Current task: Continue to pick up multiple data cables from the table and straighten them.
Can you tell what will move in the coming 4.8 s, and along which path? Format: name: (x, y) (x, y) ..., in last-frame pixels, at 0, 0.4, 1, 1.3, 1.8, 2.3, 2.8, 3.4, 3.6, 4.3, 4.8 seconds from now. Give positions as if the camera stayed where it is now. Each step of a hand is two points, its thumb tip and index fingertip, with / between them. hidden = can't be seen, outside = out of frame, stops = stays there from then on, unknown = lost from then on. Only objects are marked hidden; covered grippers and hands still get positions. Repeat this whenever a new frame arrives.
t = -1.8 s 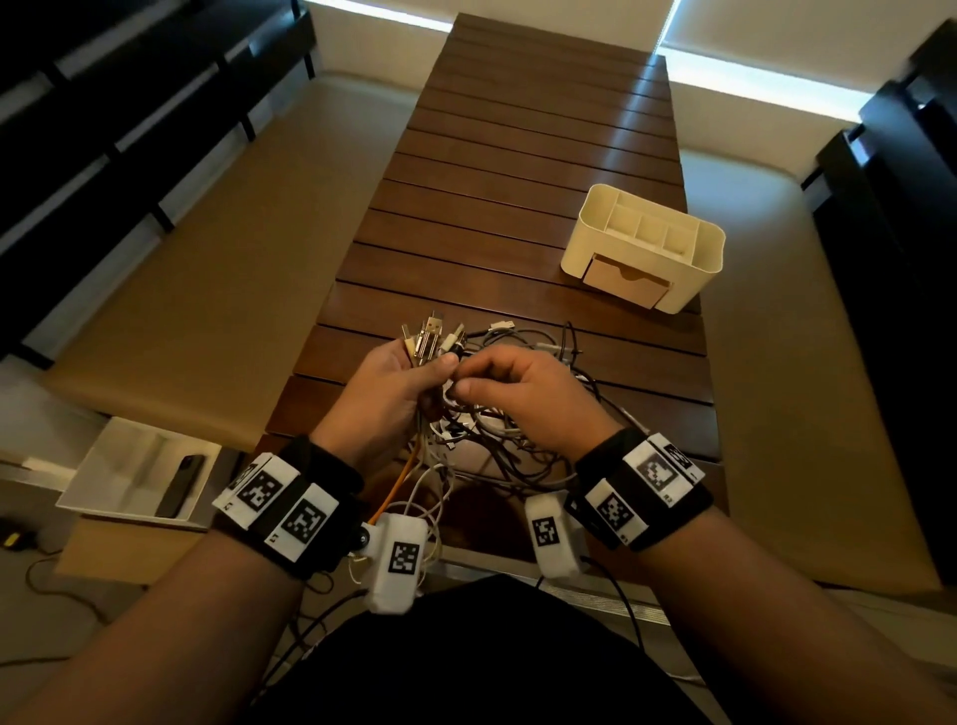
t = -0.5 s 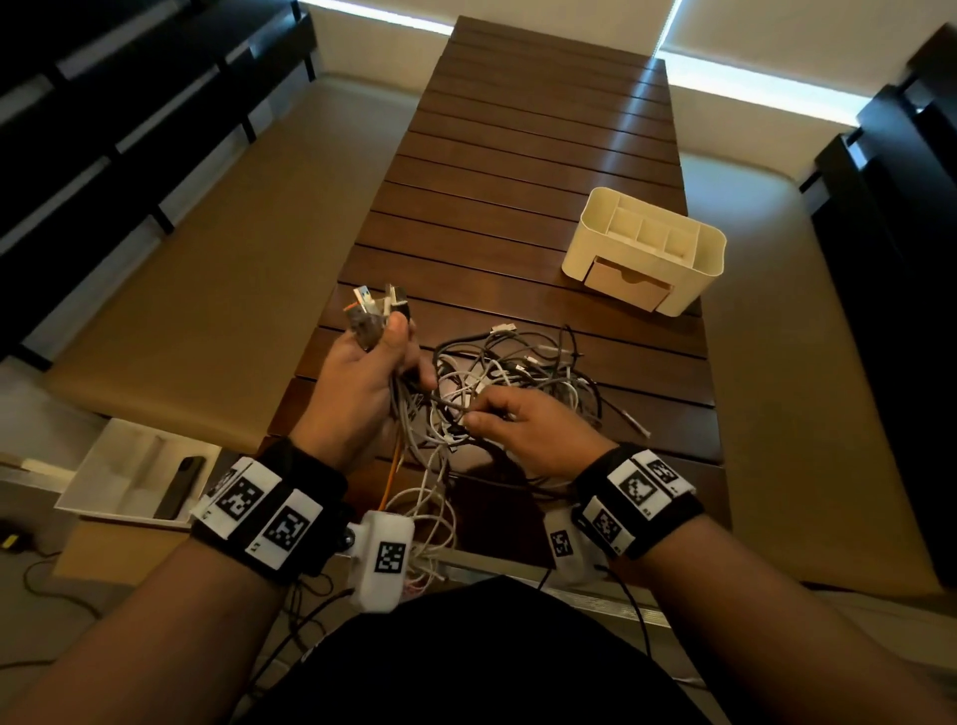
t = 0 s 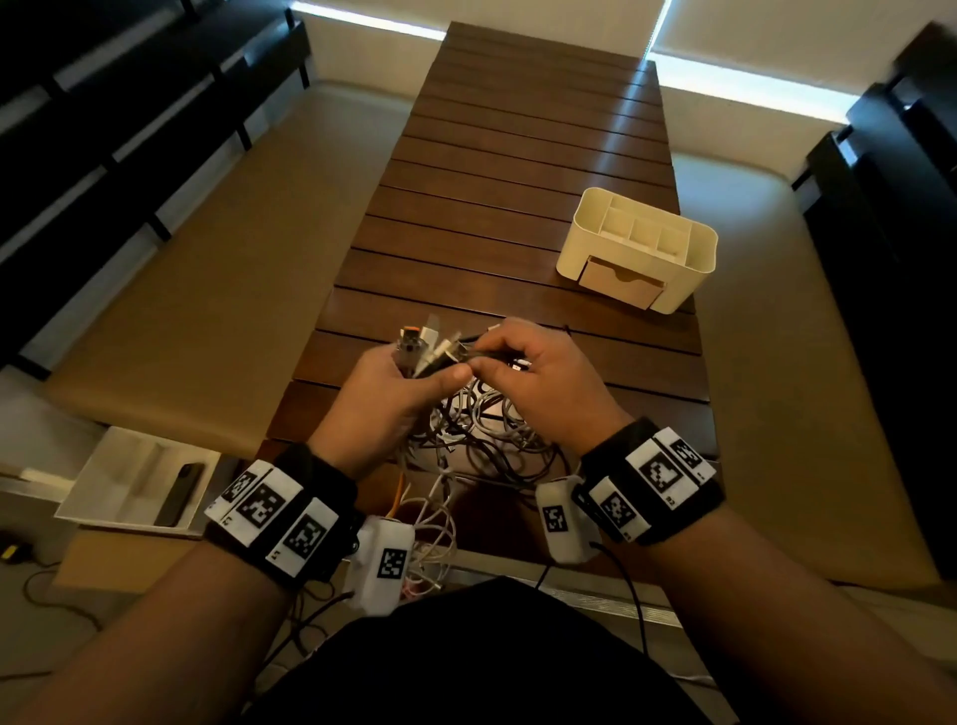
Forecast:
bundle of data cables: (423, 359) (358, 331) (413, 357) (375, 329) (397, 348) (384, 335) (458, 356) (404, 338) (397, 340) (376, 383) (408, 348)
tangled pile of black and white cables: (490, 422) (481, 397) (473, 423) (472, 410) (471, 410) (482, 398) (491, 419) (482, 408) (481, 403) (479, 405) (465, 420)
left hand: (468, 370)/(445, 394) (408, 338)/(385, 363) (445, 369)/(445, 371) (418, 335)/(409, 356) (430, 360)/(424, 372) (418, 339)/(416, 356) (479, 370)/(458, 388) (436, 344)/(416, 370) (429, 347)/(410, 368) (400, 409)/(391, 421) (439, 358)/(423, 379)
right hand: (474, 358)/(469, 356) (490, 382)/(484, 403) (455, 372)/(452, 377) (476, 378)/(466, 386) (482, 353)/(470, 354) (510, 341)/(503, 358) (480, 353)/(475, 360) (552, 352)/(557, 366) (542, 342)/(546, 339) (505, 302)/(487, 284) (458, 348)/(445, 351)

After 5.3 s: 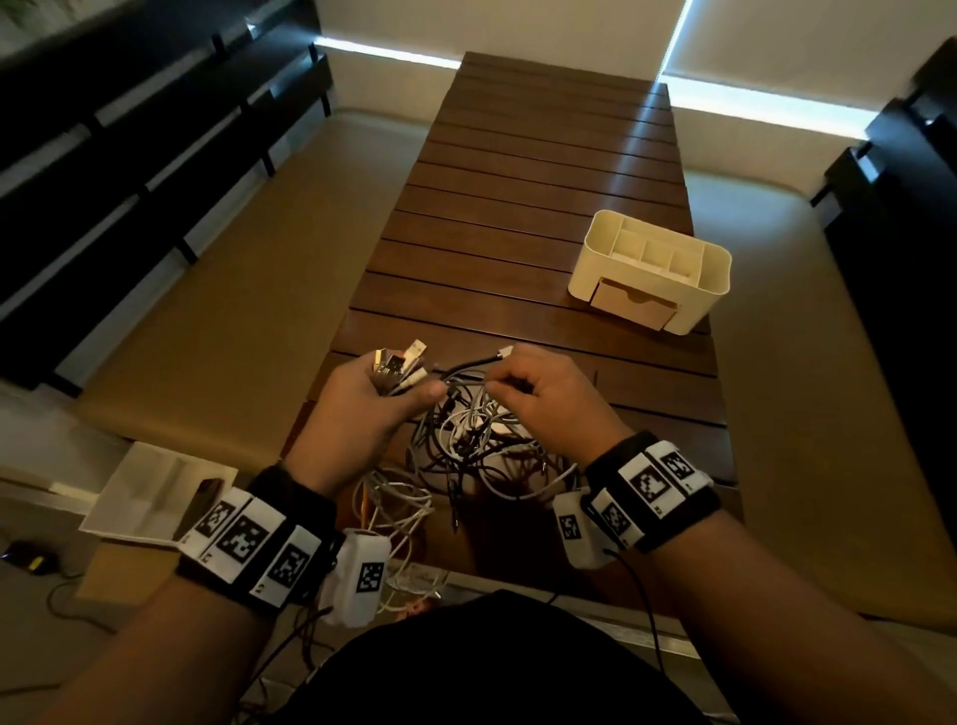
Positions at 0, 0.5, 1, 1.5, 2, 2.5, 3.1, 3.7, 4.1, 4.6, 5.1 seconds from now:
bundle of data cables: (396, 372) (359, 345) (405, 370) (331, 362) (359, 400) (374, 393) (349, 365) (325, 342) (330, 398) (318, 414) (310, 403)
tangled pile of black and white cables: (481, 431) (489, 429) (471, 445) (478, 438) (495, 433) (495, 433) (495, 433) (495, 433) (495, 433) (492, 414) (493, 422)
left hand: (439, 384)/(430, 372) (398, 350)/(373, 378) (430, 375)/(430, 378) (374, 370)/(349, 403) (405, 418)/(395, 436) (417, 407)/(396, 432) (398, 382)/(411, 373) (372, 327)/(388, 334) (355, 377)/(370, 403) (334, 379)/(355, 413) (293, 374)/(351, 390)
right hand: (487, 381)/(484, 386) (489, 372)/(479, 381) (450, 361)/(438, 365) (476, 442)/(477, 455) (440, 501)/(452, 517) (441, 489)/(440, 471) (444, 534)/(424, 512) (378, 540)/(374, 509) (413, 500)/(411, 466) (434, 452)/(438, 442) (455, 515)/(446, 510)

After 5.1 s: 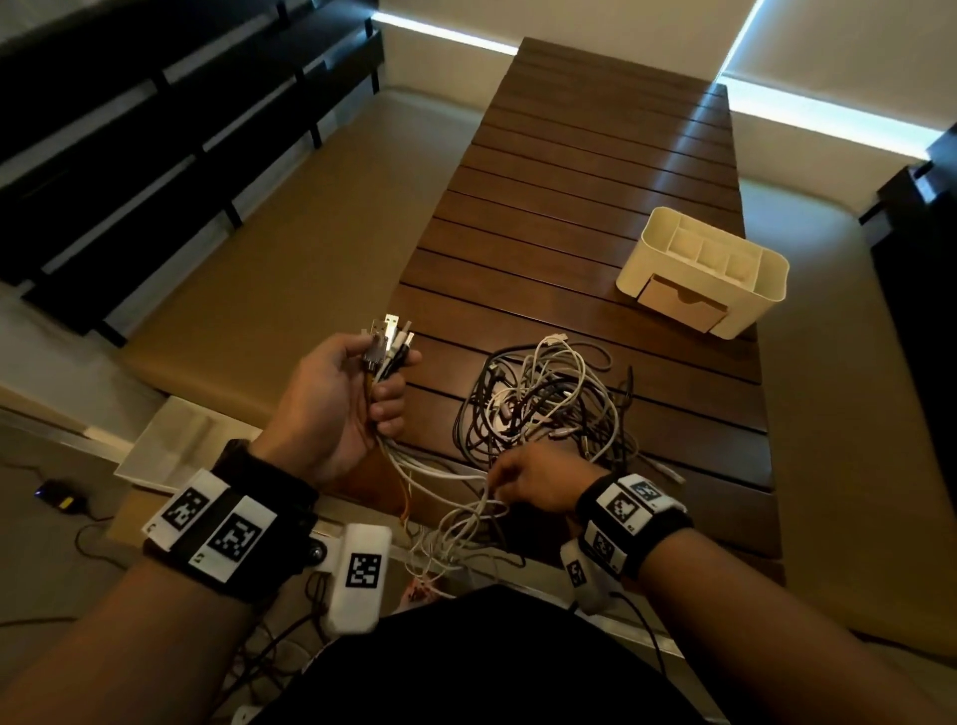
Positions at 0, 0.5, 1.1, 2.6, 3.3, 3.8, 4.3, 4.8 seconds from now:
bundle of data cables: (383, 365) (381, 368) (385, 394) (391, 380) (390, 382) (355, 402) (368, 376) (444, 315)
thick black data cable: hidden hidden hidden (429, 400) (416, 412) (409, 420) (405, 398) (480, 367)
left hand: (370, 335)/(421, 357) (370, 343)/(414, 368) (378, 372)/(418, 396) (384, 360)/(418, 380) (386, 361)/(421, 383) (346, 382)/(380, 397) (364, 360)/(378, 373) (446, 306)/(462, 327)
right hand: (498, 491)/(488, 485) (478, 540)/(464, 538) (507, 476)/(504, 456) (487, 445)/(484, 438) (477, 420)/(485, 407) (398, 403)/(432, 416) (413, 382)/(423, 375) (486, 317)/(486, 304)

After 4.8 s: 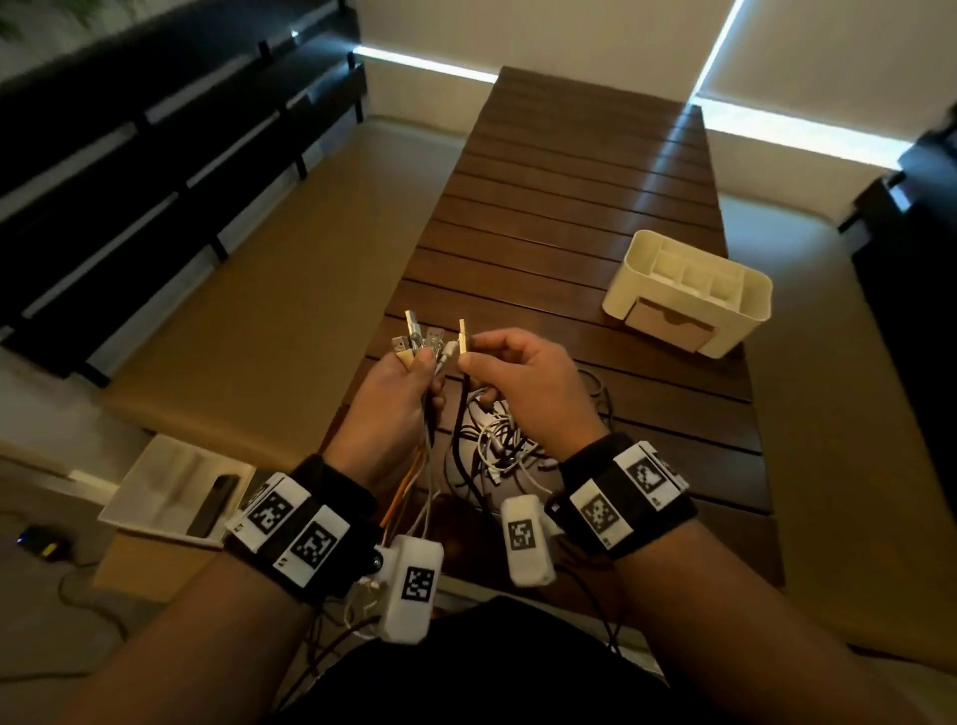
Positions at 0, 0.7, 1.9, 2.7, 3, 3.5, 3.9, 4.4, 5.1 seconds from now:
bundle of data cables: (423, 356) (474, 361) (468, 383) (403, 360) (465, 381) (386, 356) (467, 380) (409, 371) (389, 356)
tangled pile of black and white cables: (508, 437) (508, 437) (508, 437) (536, 455) (554, 468) stops
thick black data cable: (461, 411) (492, 445) (486, 444) (447, 484) (466, 489) (465, 347) (546, 388) (493, 379) (491, 363)
left hand: (425, 347)/(443, 368) (484, 365)/(517, 383) (514, 398)/(489, 414) (441, 364)/(430, 383) (504, 402)/(493, 420) (418, 367)/(407, 380) (497, 390)/(489, 399) (441, 379)/(431, 396) (420, 356)/(416, 371)
right hand: (466, 357)/(466, 344) (496, 370)/(507, 361) (498, 388)/(502, 388) (523, 417)/(515, 416) (501, 383)/(494, 380) (552, 367)/(549, 381) (507, 387)/(510, 398) (553, 373)/(545, 382) (560, 372)/(547, 372)

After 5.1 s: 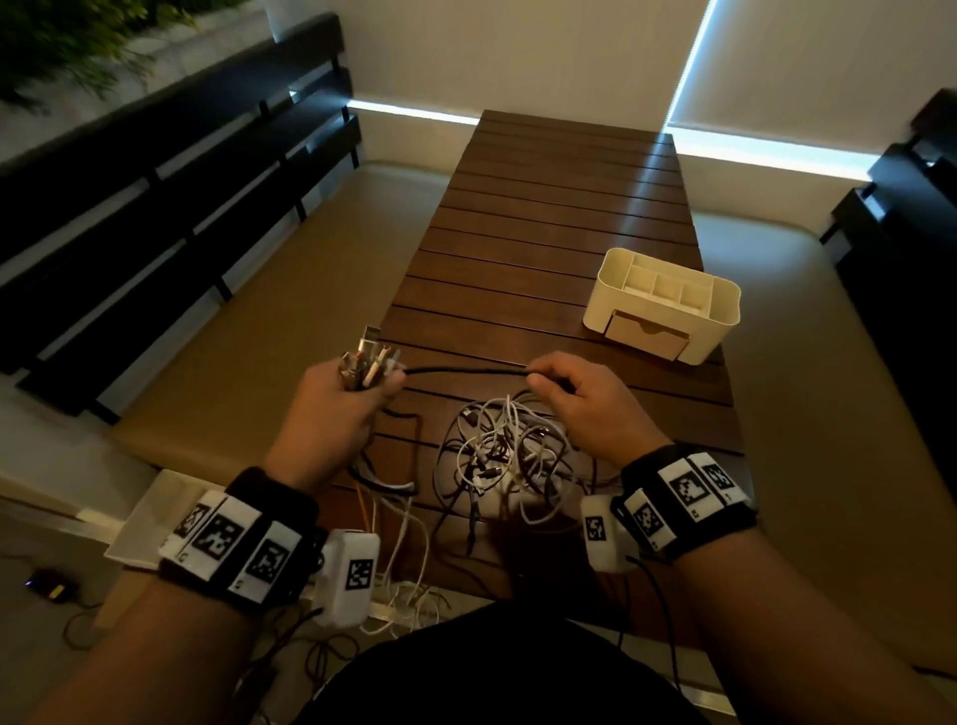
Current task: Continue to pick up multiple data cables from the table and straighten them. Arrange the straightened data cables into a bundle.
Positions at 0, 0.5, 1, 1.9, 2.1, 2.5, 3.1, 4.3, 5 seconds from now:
bundle of data cables: (368, 368) (386, 352) (454, 386) (461, 386) (406, 355) (409, 370) (352, 366) (319, 385) (330, 389)
tangled pile of black and white cables: (505, 451) (505, 451) (505, 451) (507, 444) (507, 440) (499, 450) (531, 438) stops
thick black data cable: (461, 369) (464, 353) (508, 384) (510, 372) (470, 359) (468, 384) (412, 499) (393, 518) (396, 513)
left hand: (396, 366)/(394, 381) (421, 356)/(409, 378) (480, 394)/(467, 407) (487, 398)/(478, 414) (436, 360)/(421, 386) (435, 380)/(419, 398) (385, 369)/(380, 380) (350, 385)/(349, 399) (359, 391)/(357, 405)
right hand: (529, 377)/(518, 378) (510, 367)/(505, 375) (483, 387)/(480, 390) (505, 384)/(498, 387) (508, 368)/(509, 387) (500, 417)/(500, 430) (487, 499)/(500, 502) (480, 567)/(480, 573) (483, 509)/(484, 495)

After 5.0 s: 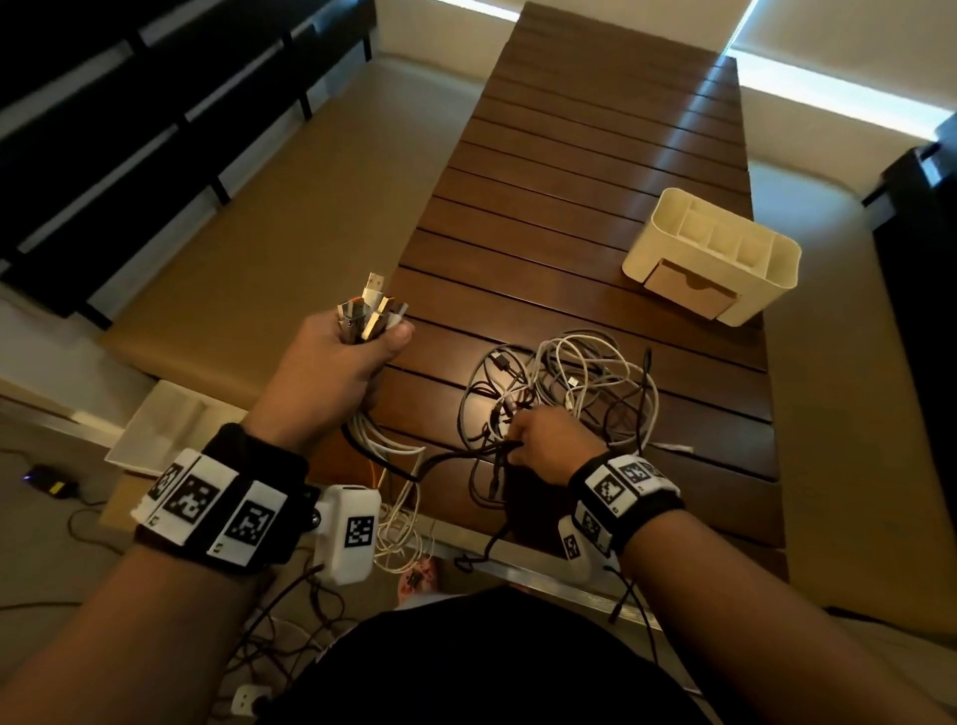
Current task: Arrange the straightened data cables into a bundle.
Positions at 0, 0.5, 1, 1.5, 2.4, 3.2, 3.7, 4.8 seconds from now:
bundle of data cables: (369, 320) (389, 325) (385, 329) (418, 319) (493, 322) (507, 336) (494, 339) (392, 282)
thick black data cable: (437, 459) (445, 461) (453, 458) (465, 446) (498, 454) (499, 467) (496, 468) (478, 458)
thin black data cable: hidden hidden (502, 418) (515, 374) (532, 344) (527, 354) (517, 353) (490, 389)
left hand: (404, 326)/(396, 341) (425, 328)/(419, 345) (406, 335)/(422, 324) (444, 324)/(456, 320) (520, 337)/(519, 344) (537, 351)/(544, 356) (530, 341)/(534, 347) (435, 260)/(428, 300)
right hand: (509, 455)/(509, 441) (482, 438)/(478, 442) (486, 431)/(494, 417) (516, 389)/(517, 373) (576, 352)/(572, 359) (542, 328)/(538, 327) (532, 332)/(528, 326) (563, 383)/(560, 400)

